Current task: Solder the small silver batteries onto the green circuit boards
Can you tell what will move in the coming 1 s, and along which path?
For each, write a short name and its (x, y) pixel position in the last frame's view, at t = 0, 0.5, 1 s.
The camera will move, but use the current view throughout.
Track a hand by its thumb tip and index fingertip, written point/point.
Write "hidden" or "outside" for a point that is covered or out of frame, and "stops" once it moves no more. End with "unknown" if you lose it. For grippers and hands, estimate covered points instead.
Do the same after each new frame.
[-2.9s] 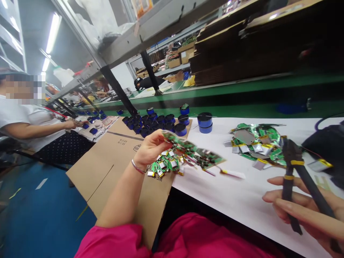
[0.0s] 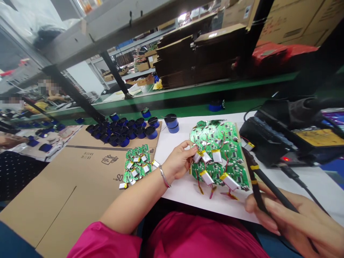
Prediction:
black cutters with yellow bands: (258, 176) (259, 168) (260, 169)
left hand: (202, 147)/(192, 148) (206, 151)/(194, 151) (207, 153)/(196, 152)
right hand: (262, 198)/(250, 206) (248, 182)/(249, 182) (248, 182)/(246, 180)

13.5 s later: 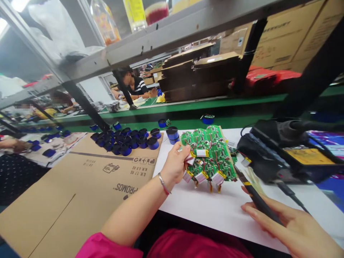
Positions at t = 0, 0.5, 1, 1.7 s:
green circuit board panel with batteries: (207, 154) (210, 159) (213, 164) (217, 168)
black cutters with yellow bands: hidden (251, 188) (252, 186) (255, 178)
left hand: (194, 144)/(188, 146) (199, 149)/(191, 150) (202, 151)/(195, 152) (207, 155)/(198, 156)

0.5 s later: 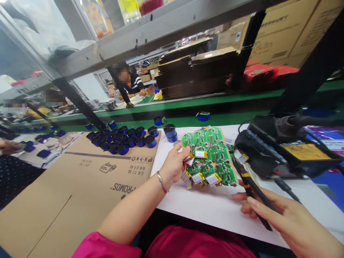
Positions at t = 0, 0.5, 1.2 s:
green circuit board panel with batteries: (208, 157) (211, 161) (215, 166)
black cutters with yellow bands: (249, 184) (250, 182) (253, 175)
left hand: (196, 146)/(189, 148) (200, 149)/(193, 149) (205, 153)/(196, 154)
right hand: (245, 204)/(242, 203) (246, 199)/(240, 191) (246, 188)/(254, 200)

